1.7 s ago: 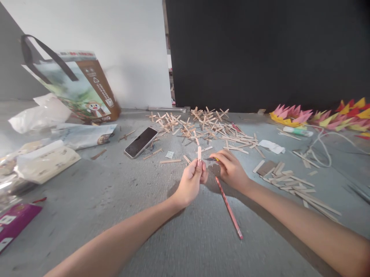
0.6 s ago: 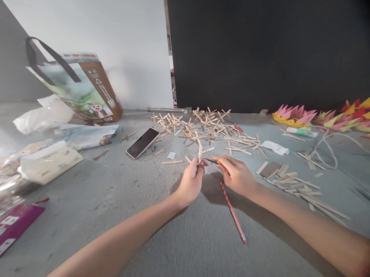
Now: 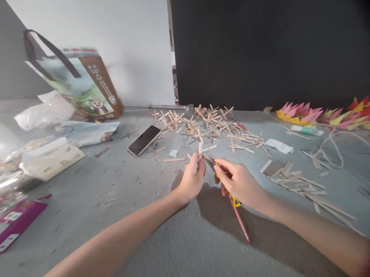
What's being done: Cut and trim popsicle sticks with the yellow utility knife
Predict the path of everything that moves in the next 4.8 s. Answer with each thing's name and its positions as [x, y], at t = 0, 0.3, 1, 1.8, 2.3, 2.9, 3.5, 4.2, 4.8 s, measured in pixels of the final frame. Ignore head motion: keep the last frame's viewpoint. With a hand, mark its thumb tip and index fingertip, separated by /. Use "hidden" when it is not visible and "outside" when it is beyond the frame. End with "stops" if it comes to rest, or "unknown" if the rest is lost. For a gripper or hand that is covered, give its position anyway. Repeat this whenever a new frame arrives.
yellow and black utility knife: [221, 175] [221, 175] [222, 177] [226, 184] [222, 171] [224, 175] [225, 174] [224, 175] [228, 183]
left hand: [204, 159]/[202, 166] [203, 159]/[202, 167] [204, 160]/[201, 167] [205, 163]/[204, 168] [208, 160]/[204, 166] [207, 161]/[203, 168] [207, 161]/[204, 168] [207, 161]/[204, 169] [206, 164]/[210, 162]
right hand: [214, 168]/[213, 175] [214, 168]/[213, 174] [214, 169]/[214, 176] [214, 167]/[217, 177] [218, 170]/[213, 169] [218, 170]/[223, 182] stops

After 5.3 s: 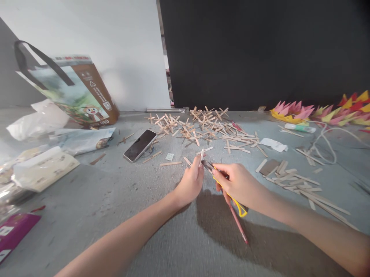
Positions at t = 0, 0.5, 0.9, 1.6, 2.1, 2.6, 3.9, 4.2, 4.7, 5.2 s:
yellow and black utility knife: [223, 184] [220, 185] [222, 184] [216, 188] [222, 174] [219, 165] [220, 162] [220, 160] [218, 187] [218, 188]
wooden popsicle stick: [201, 158] [199, 157] [199, 157] [199, 158] [200, 158] [208, 163] [198, 154] [198, 154] [199, 158] [200, 158]
red patterned pencil: [234, 212] [234, 212] [234, 212] [234, 212] [234, 212] [234, 212] [234, 212] [234, 212] [226, 217] [226, 221]
left hand: [203, 167]/[206, 157] [202, 162]/[206, 156] [203, 161]/[207, 157] [203, 162]/[206, 159] [203, 165]/[207, 163] [207, 175]/[212, 174] [202, 158]/[198, 163] [201, 157]/[198, 162] [202, 160]/[199, 164] [203, 161]/[199, 165]
right hand: [213, 172]/[219, 185] [208, 170]/[209, 178] [209, 168]/[209, 174] [207, 171]/[208, 177] [214, 161]/[213, 164] [210, 169]/[210, 166] [215, 164]/[209, 159] [218, 162]/[210, 156] [207, 168]/[208, 178] [208, 168]/[208, 178]

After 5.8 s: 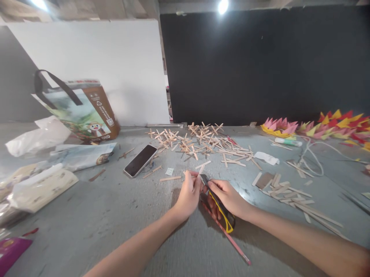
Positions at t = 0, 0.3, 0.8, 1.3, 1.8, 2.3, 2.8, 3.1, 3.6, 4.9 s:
yellow and black utility knife: [217, 203] [219, 203] [219, 202] [222, 205] [222, 208] [222, 208] [216, 213] [216, 213] stops
wooden popsicle stick: [199, 173] [199, 173] [200, 172] [202, 174] [202, 175] [204, 175] stops
left hand: [201, 176]/[199, 179] [201, 176]/[199, 180] [202, 176]/[199, 179] [202, 179]/[200, 183] [201, 180]/[202, 183] [202, 179]/[205, 177] [203, 178]/[203, 179] [203, 180]/[206, 178] [206, 182]/[207, 181] [203, 180]/[203, 180]
right hand: [207, 182]/[205, 192] [207, 182]/[206, 192] [207, 182]/[208, 193] [207, 183]/[204, 191] [206, 184]/[202, 191] [207, 184]/[204, 191] [206, 187]/[207, 195] [207, 186]/[208, 196] [209, 189]/[207, 200] [205, 188]/[204, 193]

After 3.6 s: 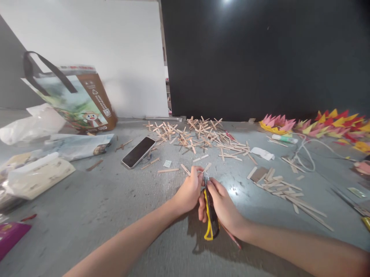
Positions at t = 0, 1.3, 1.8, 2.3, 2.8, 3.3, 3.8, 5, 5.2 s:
yellow and black utility knife: [210, 208] [210, 205] [213, 201] [213, 202] [209, 203] [211, 202] [213, 200] [219, 169] [223, 176]
wooden popsicle stick: [205, 170] [202, 169] [201, 169] [202, 169] [202, 168] [202, 166] [201, 166] [190, 161] [199, 165]
left hand: [203, 174]/[204, 174] [200, 173]/[200, 172] [200, 171]/[200, 173] [200, 173]/[201, 173] [199, 171]/[201, 171] [200, 170]/[203, 170] [200, 169]/[203, 168] [191, 161]/[191, 166] [199, 167]/[199, 172]
right hand: [206, 181]/[203, 191] [202, 180]/[201, 185] [204, 177]/[202, 183] [203, 178]/[202, 183] [202, 176]/[202, 184] [204, 176]/[206, 192] [206, 175]/[205, 182] [219, 164]/[214, 166] [212, 174]/[209, 170]

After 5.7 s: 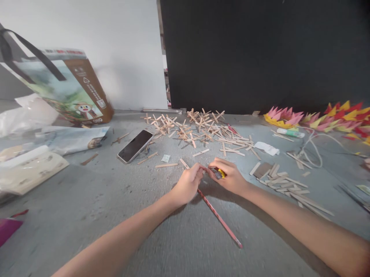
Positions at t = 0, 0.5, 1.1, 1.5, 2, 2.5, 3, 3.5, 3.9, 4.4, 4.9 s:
yellow and black utility knife: [220, 172] [221, 170] [216, 167] [210, 168] [210, 169] [214, 176] [217, 185] [217, 182] [217, 182] stops
wooden popsicle stick: [205, 168] [204, 166] [191, 159] [194, 159] stops
left hand: [204, 170]/[207, 175] [202, 165]/[203, 170] [199, 162]/[197, 164] [200, 163]/[201, 174] [200, 164]/[199, 177] [200, 166]/[199, 178] [198, 167]/[199, 178] [199, 166]/[201, 176] [199, 167]/[200, 176] [198, 168]/[200, 176] [199, 165]/[199, 177]
right hand: [209, 173]/[208, 173] [211, 169]/[210, 167] [210, 172]/[209, 163] [210, 173]/[201, 163] [210, 171]/[202, 163] [208, 172]/[203, 168] [206, 172]/[201, 171] [207, 171]/[206, 180] [207, 172]/[202, 171] [205, 171]/[206, 183] [205, 170]/[205, 180]

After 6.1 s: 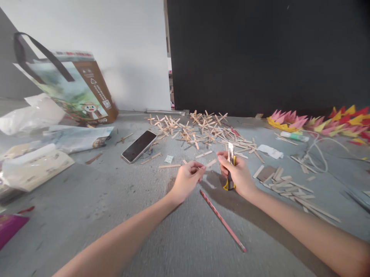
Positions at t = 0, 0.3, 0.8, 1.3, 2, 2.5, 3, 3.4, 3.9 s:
yellow and black utility knife: [230, 166] [227, 171] [227, 170] [225, 170] [227, 167] [231, 167] [212, 170] stops
left hand: [207, 166]/[204, 171] [205, 166]/[203, 171] [193, 156]/[200, 164] [209, 167]/[209, 169] [207, 165]/[203, 170] [207, 165]/[201, 175] [205, 163]/[204, 172] [209, 167]/[208, 176] [209, 168]/[208, 176]
right hand: [219, 157]/[217, 157] [212, 162]/[214, 169] [215, 162]/[215, 168] [213, 164]/[213, 170] [214, 162]/[214, 167] [221, 165]/[219, 154] [217, 172]/[206, 169] [219, 172]/[208, 170] [218, 172]/[208, 172]

